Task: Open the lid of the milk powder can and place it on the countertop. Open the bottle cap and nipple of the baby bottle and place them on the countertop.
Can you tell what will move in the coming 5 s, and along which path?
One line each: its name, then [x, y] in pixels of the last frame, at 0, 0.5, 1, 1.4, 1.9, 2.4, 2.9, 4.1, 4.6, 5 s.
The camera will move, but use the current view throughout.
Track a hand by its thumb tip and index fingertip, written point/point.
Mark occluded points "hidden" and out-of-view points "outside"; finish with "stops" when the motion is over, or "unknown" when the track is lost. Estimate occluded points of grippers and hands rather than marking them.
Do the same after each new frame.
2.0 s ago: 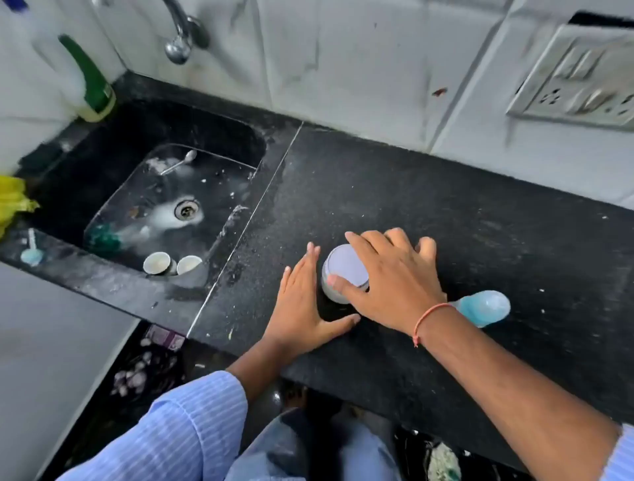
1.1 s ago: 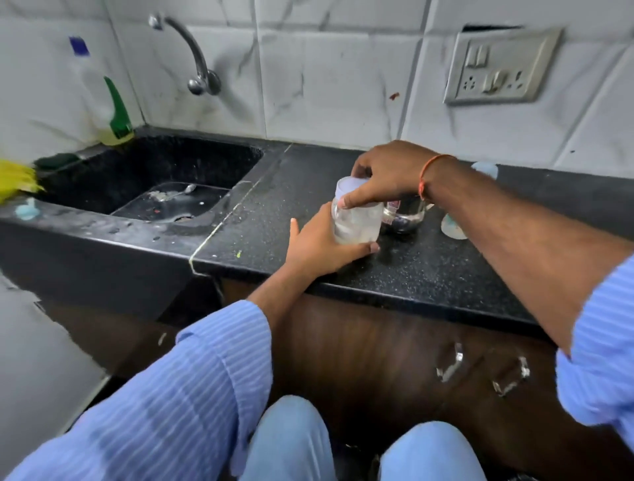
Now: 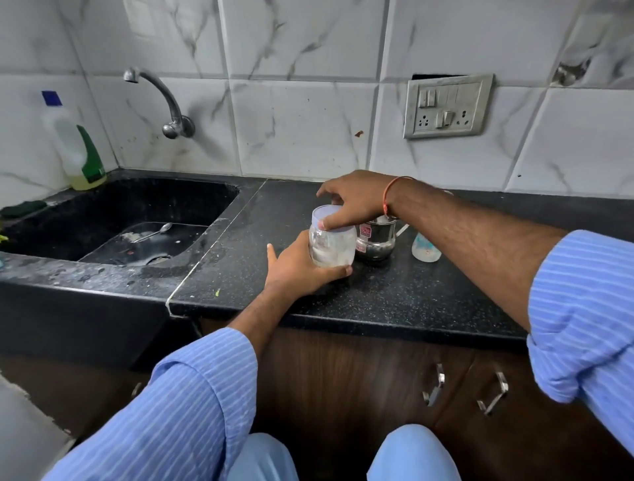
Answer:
clear milk powder jar: [333, 244] [332, 245] [332, 246] [332, 245] [332, 246] [332, 244] [326, 239] [316, 232] stops
lavender jar lid: [328, 214] [329, 215] [329, 211] [329, 210] [328, 209] [329, 205] [446, 233] [516, 258] stops
left hand: [350, 261]/[320, 236] [350, 261]/[321, 237] [351, 260]/[321, 231] [350, 260]/[322, 232] [350, 261]/[323, 234] [350, 262]/[324, 235] [342, 262]/[309, 225] [339, 251]/[309, 200] [375, 277]/[374, 244] [376, 274]/[371, 239]
right hand: [321, 223]/[320, 192] [337, 227]/[312, 196] [315, 226]/[308, 184] [316, 222]/[310, 186] [320, 228]/[300, 188] [325, 226]/[306, 194] [424, 248]/[439, 221] [383, 216]/[394, 175] [373, 200]/[385, 169] [423, 218]/[432, 199]

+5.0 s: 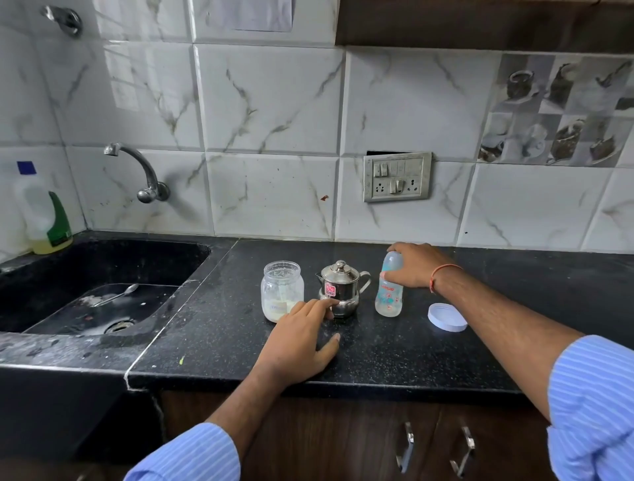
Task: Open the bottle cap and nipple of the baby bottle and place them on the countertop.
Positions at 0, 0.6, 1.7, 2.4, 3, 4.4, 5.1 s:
printed baby bottle: [389, 295] [353, 328] stops
clear bottle cap: [392, 261] [355, 288] [391, 290] [388, 302] stops
nipple with teal ring: [390, 270] [353, 304] [353, 297] stops
left hand: [340, 332]/[334, 298] [371, 334]/[349, 317] [367, 334]/[348, 316] [369, 334]/[352, 319] [364, 336]/[353, 326] [365, 335]/[355, 325] [366, 332]/[354, 317]
right hand: [380, 277]/[388, 259] [340, 302]/[353, 290] [383, 295]/[390, 271] [359, 295]/[367, 282] [352, 303]/[344, 296] [357, 318]/[335, 293] [349, 318]/[343, 289]

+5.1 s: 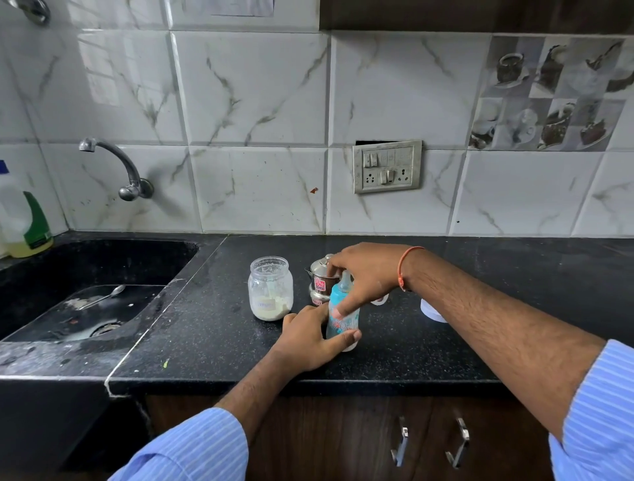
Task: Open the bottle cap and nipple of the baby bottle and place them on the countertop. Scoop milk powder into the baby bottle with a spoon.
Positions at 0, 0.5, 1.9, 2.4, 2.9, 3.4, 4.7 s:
printed baby bottle: [343, 324] [342, 325] [343, 316] [344, 312] [326, 330] stops
nipple with teal ring: [341, 292] [341, 291] [383, 272] [378, 283] stops
left hand: [357, 327]/[345, 312] [357, 328]/[345, 316] [359, 328]/[347, 310] [361, 331]/[345, 305] [300, 301]/[260, 264] [289, 306]/[231, 260] [288, 317]/[272, 271]
right hand: [338, 314]/[332, 284] [340, 311]/[331, 285] [371, 280]/[380, 267] [363, 294]/[374, 267] [329, 255]/[336, 240] [279, 261]/[275, 261] [297, 287]/[290, 277]

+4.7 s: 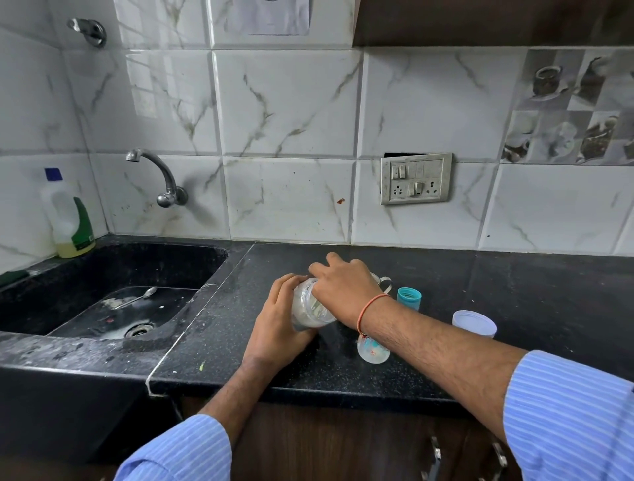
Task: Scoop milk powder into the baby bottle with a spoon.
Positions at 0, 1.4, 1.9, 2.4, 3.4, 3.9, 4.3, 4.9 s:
printed baby bottle: [373, 348] [373, 348] [373, 348] [373, 348] [373, 348] [373, 348] [373, 348] [382, 333]
pale green measuring scoop: hidden [302, 298] [303, 298] [301, 303] [315, 285] [344, 268] [391, 278] [390, 297]
left hand: [319, 327]/[305, 280] [319, 323]/[293, 276] [320, 320]/[292, 275] [318, 324]/[291, 275] [327, 329]/[304, 281] [329, 332]/[301, 294] [327, 321]/[301, 275] [394, 351]/[372, 325]
right hand: [329, 297]/[322, 287] [302, 304]/[307, 304] [307, 303]/[315, 301] [299, 312]/[305, 310] [330, 264]/[333, 282] [369, 260]/[368, 258] [417, 262]/[411, 264] [404, 277]/[407, 286]

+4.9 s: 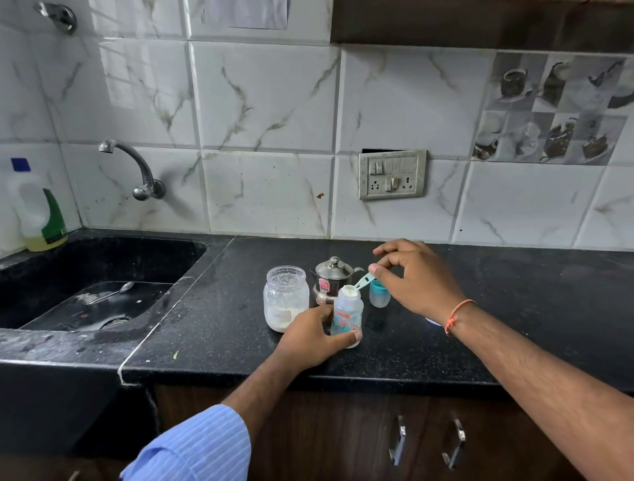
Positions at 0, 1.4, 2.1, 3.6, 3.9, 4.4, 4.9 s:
pale green measuring scoop: [360, 285] [351, 290] [361, 272] [288, 288] [288, 290] [288, 286] [305, 265]
left hand: [363, 336]/[345, 313] [360, 335]/[347, 311] [360, 331]/[336, 300] [294, 315]/[270, 270] [296, 315]/[271, 269] [301, 316]/[275, 271] [303, 324]/[278, 278]
right hand: [372, 266]/[375, 274] [363, 284]/[364, 283] [384, 261]/[380, 272] [290, 285]/[295, 281] [286, 289]/[291, 284] [291, 275]/[293, 281] [322, 248]/[327, 255]

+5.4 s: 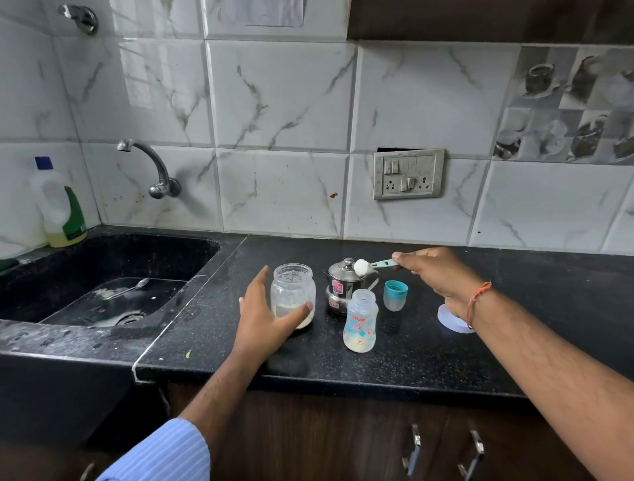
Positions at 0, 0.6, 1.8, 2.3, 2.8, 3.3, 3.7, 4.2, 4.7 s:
pale green measuring scoop: [372, 265] [375, 285] [365, 294] stops
left hand: [308, 304]/[267, 267] [371, 343]/[350, 305] [368, 344]/[356, 310] stops
right hand: [394, 253]/[392, 265] [392, 265]/[401, 281] [376, 286]/[383, 288] [378, 283]/[382, 287] [381, 281]/[382, 285] [383, 283]/[386, 287] [385, 283]/[388, 289] stops

